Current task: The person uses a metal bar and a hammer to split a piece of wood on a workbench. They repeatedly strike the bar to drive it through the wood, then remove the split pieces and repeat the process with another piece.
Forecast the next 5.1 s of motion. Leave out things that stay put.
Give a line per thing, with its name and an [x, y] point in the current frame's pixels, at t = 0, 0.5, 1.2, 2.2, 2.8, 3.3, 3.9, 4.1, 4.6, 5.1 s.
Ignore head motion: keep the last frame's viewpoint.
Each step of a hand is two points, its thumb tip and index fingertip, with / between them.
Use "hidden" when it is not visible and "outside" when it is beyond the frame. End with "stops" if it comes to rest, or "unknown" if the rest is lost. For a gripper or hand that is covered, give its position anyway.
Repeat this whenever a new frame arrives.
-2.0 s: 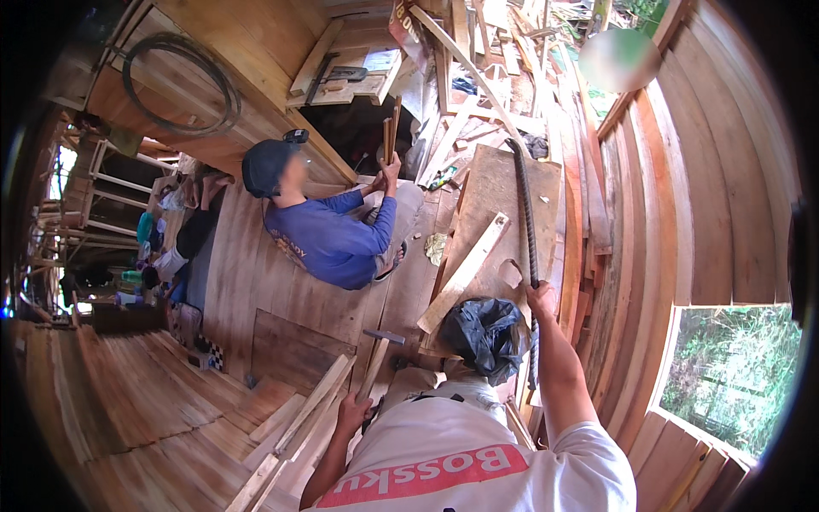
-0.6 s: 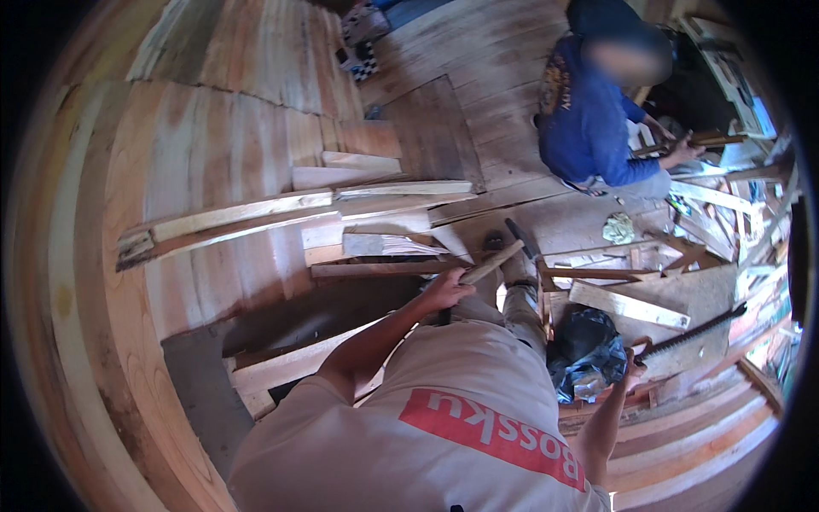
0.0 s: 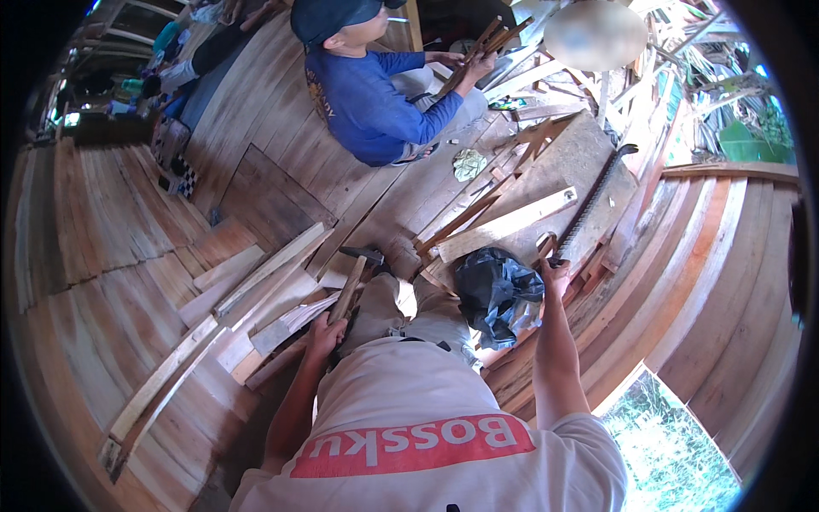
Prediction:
hammer with wooden handle: [349, 284] [344, 284] [290, 261] [282, 272] [286, 276] [253, 260] [178, 283] [175, 298] [152, 273] [178, 304]
long nailed-together wooden planks: [211, 326] [211, 326] [211, 326] [216, 327] [206, 290] [199, 281] [162, 224] [157, 200] [162, 164] [166, 167]
short wooden block: [111, 454] [111, 454] [111, 454] [95, 437] [62, 399] hidden hidden hidden hidden hidden
left hand: [345, 320]/[341, 321] [342, 316]/[342, 320] [296, 307]/[295, 294] [146, 376]/[148, 390] [162, 324]/[153, 344] [152, 321]/[147, 326] [62, 332]/[59, 305] [53, 318]/[53, 295] [54, 299]/[57, 281] [56, 304]/[57, 284]
right hand: [542, 257]/[561, 260] [574, 250]/[596, 250] [291, 285]/[288, 289] [285, 279]/[289, 286] [299, 302]/[293, 288] [270, 297]/[278, 297] [195, 300]/[184, 282] [189, 310]/[175, 291] [168, 294]/[161, 275] [178, 315]/[166, 298]

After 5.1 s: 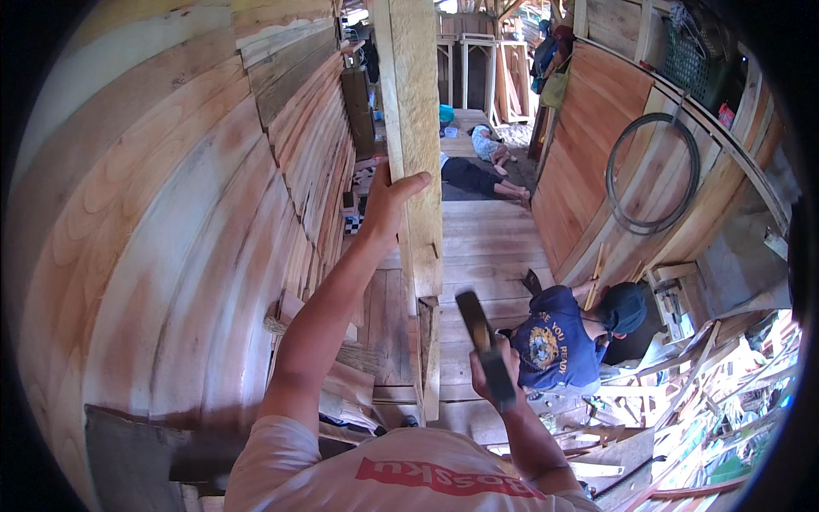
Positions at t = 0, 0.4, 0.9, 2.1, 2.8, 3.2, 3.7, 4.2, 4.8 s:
hammer with wooden handle: [489, 355] [476, 368] [452, 315] [448, 378] [438, 348] [446, 382] [448, 310] [457, 284] [443, 316]
long nailed-together wooden planks: [420, 218] [412, 220] [413, 228] [386, 245] [377, 237] [375, 232] [381, 229] [378, 196] [403, 241]
short wooden block: hidden hidden hidden hidden hidden hidden hidden outside [393, 110]
left hand: [427, 173]/[419, 163] [418, 175]/[409, 159] [418, 183]/[410, 166] [394, 211]/[383, 186] [380, 201]/[368, 175] [369, 196]/[363, 169] [374, 209]/[369, 184] [362, 264]/[377, 238] [395, 323]/[403, 303]
right hand: [466, 356]/[481, 339] [462, 356]/[478, 339] [451, 338]/[465, 327] [444, 380]/[456, 362] [438, 338]/[449, 332] [444, 340]/[452, 333] [451, 327]/[458, 315] [437, 299]/[441, 287] [424, 315]/[436, 310]

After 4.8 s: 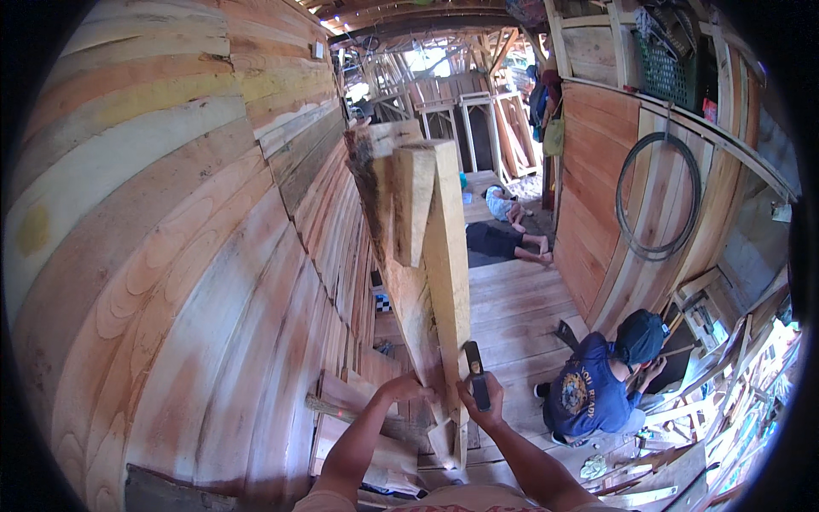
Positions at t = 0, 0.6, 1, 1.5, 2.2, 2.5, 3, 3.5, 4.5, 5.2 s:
hammer with wooden handle: [479, 384] [430, 388] [406, 395] [420, 390] [429, 396] [412, 423] [430, 427] [539, 359] [554, 214] [529, 206]
long nailed-together wooden planks: [435, 320] [397, 315] [376, 326] [387, 323] [399, 333] [376, 353] [374, 369] [461, 335] [485, 302] [469, 307]
short wooden block: [411, 205] [335, 211] [321, 217] [319, 218] [300, 313] hidden hidden hidden hidden hidden
left hand: [434, 396]/[441, 376] [346, 337]/[329, 298] [354, 250]/[302, 198] [306, 255]/[294, 198] [313, 346]/[303, 311] [340, 390]/[327, 350] [349, 375]/[373, 324] [467, 319]/[430, 279] [493, 296]/[464, 252] [474, 306]/[447, 259]
right hand: [461, 385]/[472, 379] [427, 394]/[444, 370] [419, 402]/[434, 377] [441, 393]/[447, 370] [448, 400]/[457, 374] [434, 426]/[439, 393] [447, 431]/[446, 404] [523, 380]/[535, 367] [551, 259]/[566, 236] [526, 253]/[542, 227]

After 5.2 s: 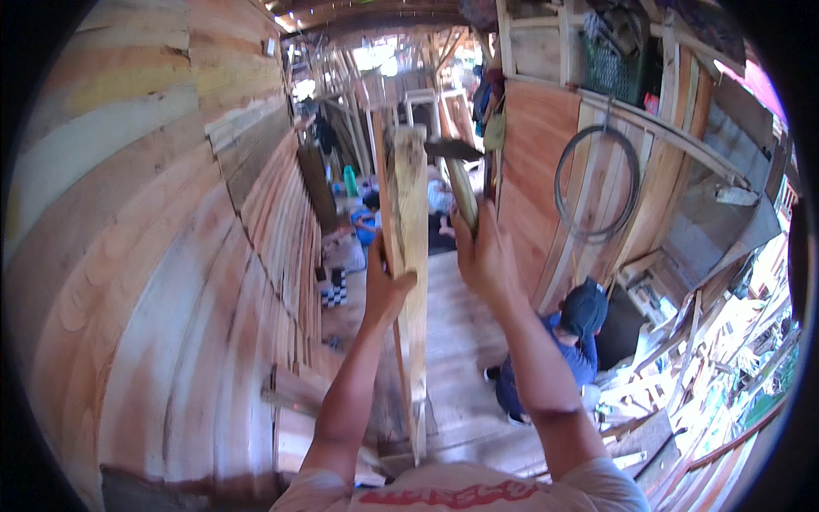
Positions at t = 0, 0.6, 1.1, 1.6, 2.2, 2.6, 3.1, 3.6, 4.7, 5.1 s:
hammer with wooden handle: [462, 189] [472, 244] [482, 221] [482, 358] [492, 435] [497, 446] [509, 451] [482, 414] [490, 386] [471, 378]
long nailed-together wooden planks: [409, 288] [400, 294] [389, 308] [384, 305] [371, 315] [378, 345] [380, 365] [433, 347] [426, 316] [410, 306]
left hand: [415, 287]/[387, 244] [401, 283]/[374, 242] [378, 295]/[377, 260] [353, 297]/[364, 262] [323, 293]/[326, 264] [344, 315]/[334, 284] [398, 387]/[385, 371] [424, 320]/[420, 310] [391, 325]/[409, 310] [409, 320]/[407, 306]
right hand: [460, 231]/[475, 208] [445, 261]/[468, 234] [461, 248]/[471, 240] [475, 371]/[480, 372] [487, 448]/[489, 448] [494, 458]/[496, 458] [504, 461]/[507, 460] [467, 431]/[482, 419] [463, 401]/[470, 395] [459, 387]/[468, 384]

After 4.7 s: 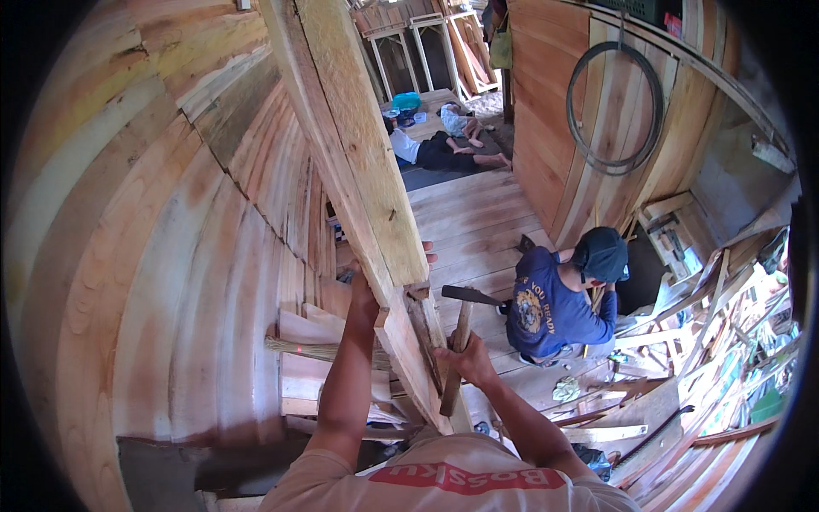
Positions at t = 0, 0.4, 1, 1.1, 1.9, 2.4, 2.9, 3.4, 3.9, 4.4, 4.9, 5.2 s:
hammer with wooden handle: [461, 335] [442, 325] [389, 235] [401, 246] [389, 236] [420, 284] [387, 237] [407, 292] [392, 241] [422, 280] [465, 313] [495, 387]
long nailed-together wooden planks: [388, 256] [364, 248] [354, 233] [347, 233] [352, 233] [359, 237] [356, 242] [358, 241] [362, 238] [374, 245] [344, 250] [319, 249]
left hand: [343, 271]/[372, 250] [361, 265]/[364, 247] [358, 247]/[349, 230] [355, 247]/[347, 229] [359, 247]/[353, 232] [362, 251]/[356, 236] [364, 259]/[356, 243] [363, 257]/[355, 241] [368, 256]/[357, 242] [377, 256]/[367, 240] [341, 248]/[345, 234] [293, 242]/[309, 217]
right hand: [428, 353]/[440, 345] [427, 336]/[440, 330] [387, 257]/[395, 241] [383, 268]/[393, 252] [380, 262]/[390, 237] [388, 274]/[391, 259] [387, 265]/[396, 254] [382, 284]/[388, 272] [390, 262]/[399, 250] [397, 273]/[403, 259] [455, 327]/[462, 322] [486, 390]/[491, 397]

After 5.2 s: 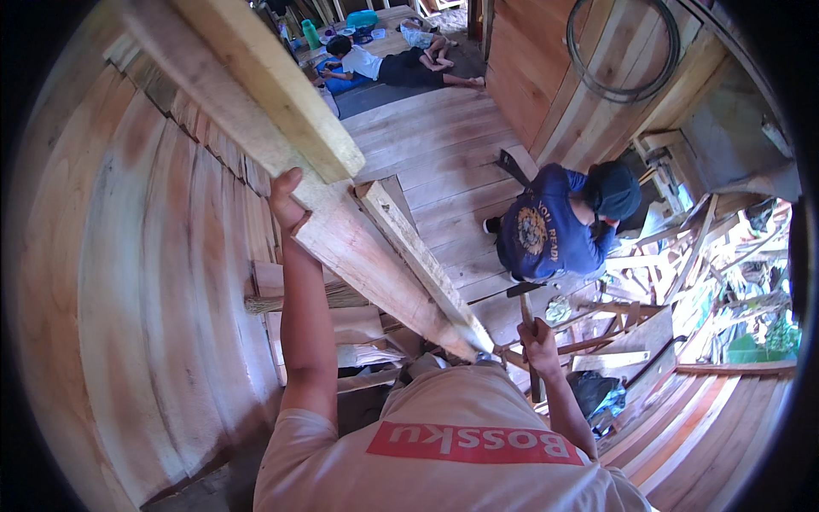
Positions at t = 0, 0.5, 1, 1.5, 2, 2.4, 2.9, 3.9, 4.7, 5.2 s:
hammer with wooden handle: [529, 323] [529, 350] [529, 352] [518, 297] [561, 254] [570, 252] [495, 264] [528, 245] [556, 364] [523, 271]
long nailed-together wooden planks: [326, 179] [311, 214] [322, 197] [354, 194] [365, 202] [366, 203] [368, 198] [372, 198] [341, 153] [373, 157]
left hand: [292, 174]/[306, 137] [254, 220]/[286, 145] [290, 185]/[281, 146] [341, 192]/[334, 148] [355, 208]/[354, 161] [351, 202]/[348, 160] [347, 198]/[343, 151] [354, 187]/[353, 143] [312, 129]/[317, 117] [415, 207]/[384, 186]
right hand: [519, 326]/[524, 334] [519, 349]/[525, 361] [519, 355]/[525, 359] [515, 304]/[508, 308] [546, 265]/[538, 259] [538, 265]/[528, 259] [497, 273]/[494, 264] [496, 263]/[492, 254] [552, 357]/[548, 363] [511, 284]/[514, 279]

